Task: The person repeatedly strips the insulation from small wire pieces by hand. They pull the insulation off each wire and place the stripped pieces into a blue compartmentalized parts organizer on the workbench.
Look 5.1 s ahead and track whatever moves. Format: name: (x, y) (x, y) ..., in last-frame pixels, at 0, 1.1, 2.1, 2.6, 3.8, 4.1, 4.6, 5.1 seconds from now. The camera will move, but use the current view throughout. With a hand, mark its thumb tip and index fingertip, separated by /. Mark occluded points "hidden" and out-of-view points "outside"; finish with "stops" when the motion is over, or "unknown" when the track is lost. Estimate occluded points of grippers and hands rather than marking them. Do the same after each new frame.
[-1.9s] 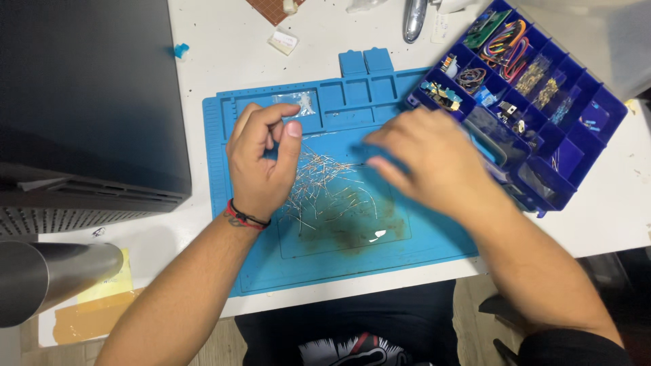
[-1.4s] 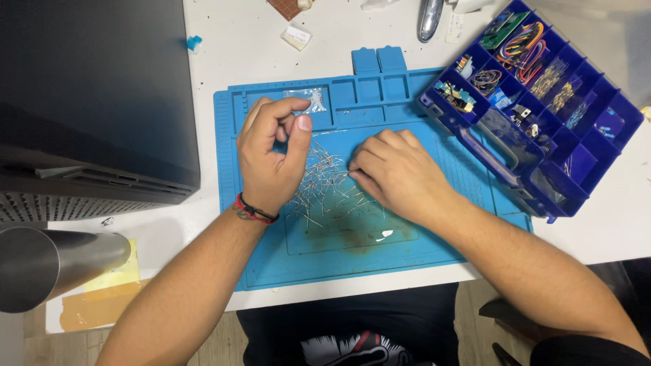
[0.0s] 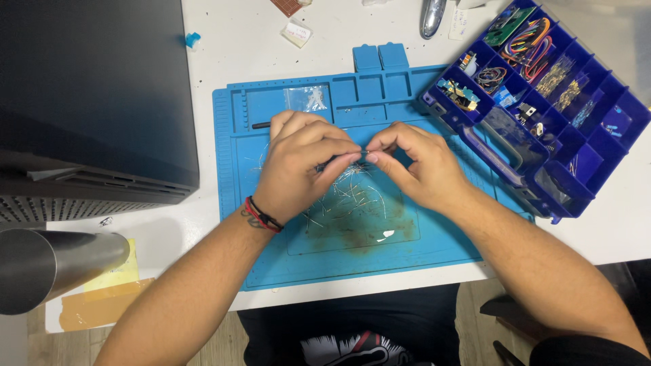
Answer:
thin silver wire piece: (364, 153) (368, 154) (339, 155) (371, 147) (370, 161) stops
left hand: (355, 154)/(356, 152) (360, 158)/(361, 157) (339, 152)/(333, 162) (339, 140)/(356, 142) (365, 163)/(366, 159) stops
right hand: (370, 155)/(370, 151) (374, 152)/(374, 150) (381, 144)/(370, 134) (375, 150)/(375, 143) (373, 159)/(375, 161) (375, 161)/(379, 161) (370, 167)/(375, 161) (377, 161)/(377, 158)

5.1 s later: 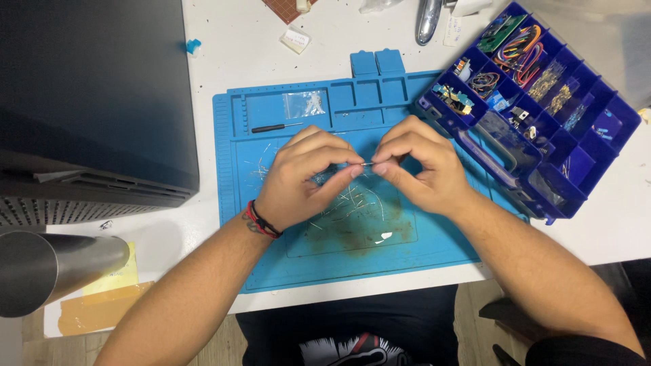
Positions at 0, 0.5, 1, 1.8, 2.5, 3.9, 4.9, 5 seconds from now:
left hand: (359, 166)/(364, 164) (350, 158)/(355, 159) (353, 163)/(352, 159) (356, 161)/(357, 155) (321, 132)/(322, 116) (345, 157)/(353, 153) (345, 158)/(345, 164) (345, 157)/(346, 161)
right hand: (374, 164)/(374, 161) (373, 153)/(375, 154) (365, 161)/(366, 159) (602, 87)/(598, 87) (376, 167)/(372, 145) (366, 156)/(363, 149) stops

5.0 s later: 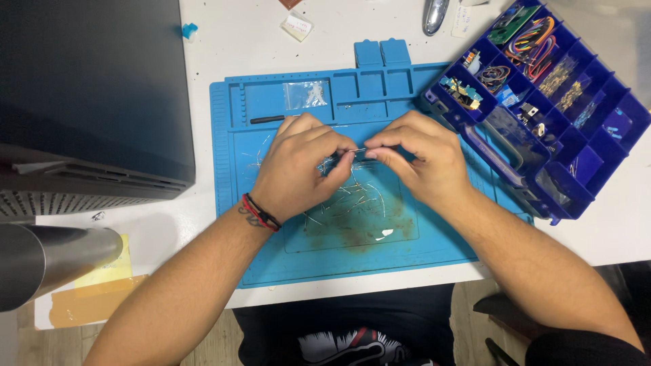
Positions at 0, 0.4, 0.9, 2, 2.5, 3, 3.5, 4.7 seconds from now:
thin silver wire piece: (360, 149) (364, 149) (364, 152) (649, 60) (610, 63) hidden hidden hidden
left hand: (348, 151)/(349, 156) (358, 159)/(363, 146) (356, 152)/(360, 153) (353, 164)/(351, 162) (351, 163)/(348, 164) (350, 164)/(344, 161) (352, 158)/(341, 157) (365, 166)/(366, 167)
right hand: (368, 146)/(368, 143) (368, 146)/(364, 145) (367, 146)/(366, 149) outside (623, 82)/(617, 63) (371, 166)/(374, 155) (365, 163)/(374, 161) (372, 166)/(372, 164)

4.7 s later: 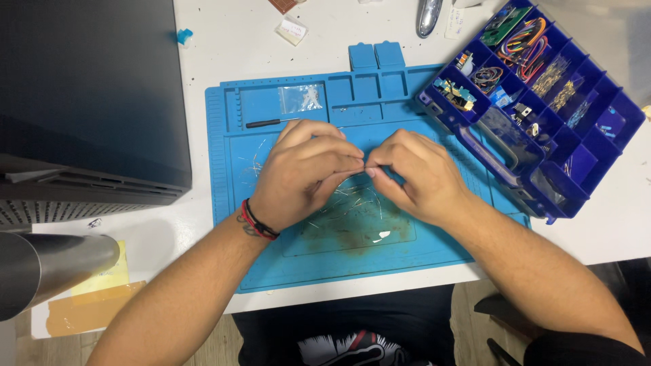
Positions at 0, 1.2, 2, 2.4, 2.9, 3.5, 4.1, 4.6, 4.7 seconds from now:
thin silver wire piece: (365, 167) (365, 170) (368, 167) (462, 111) (571, 96) hidden hidden hidden hidden
left hand: (360, 167)/(360, 168) (359, 168)/(361, 171) (357, 165)/(359, 169) (351, 155)/(351, 155) (351, 153)/(349, 153) (304, 123)/(319, 129) (337, 146)/(325, 102) (345, 155)/(354, 145) (343, 154)/(348, 138)
right hand: (367, 168)/(367, 165) (367, 169)/(373, 165) (375, 165)/(377, 164) (498, 102)/(493, 109) (596, 80)/(596, 82) (453, 124)/(451, 104) (354, 167)/(362, 163) (363, 152)/(360, 150) (364, 151)/(361, 148)

